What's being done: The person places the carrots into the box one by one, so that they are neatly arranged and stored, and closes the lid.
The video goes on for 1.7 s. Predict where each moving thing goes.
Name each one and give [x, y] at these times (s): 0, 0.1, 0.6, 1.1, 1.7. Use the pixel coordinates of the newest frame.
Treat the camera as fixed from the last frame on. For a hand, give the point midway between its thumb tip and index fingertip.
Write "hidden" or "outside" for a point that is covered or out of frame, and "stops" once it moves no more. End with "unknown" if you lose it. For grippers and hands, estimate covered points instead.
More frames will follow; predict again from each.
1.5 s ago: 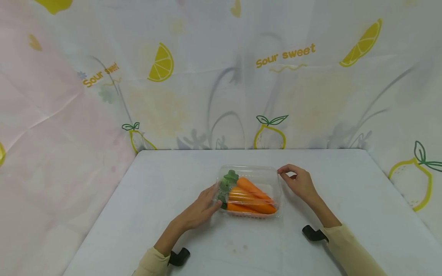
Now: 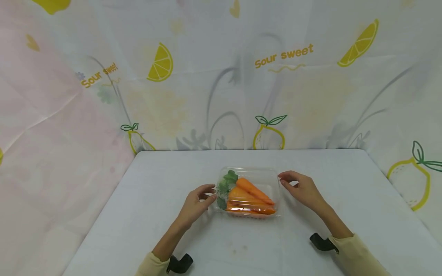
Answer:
left hand: [212, 192] [212, 193] [211, 196] [213, 204] unknown
right hand: [277, 180] [277, 181] [277, 186] [280, 193] unknown

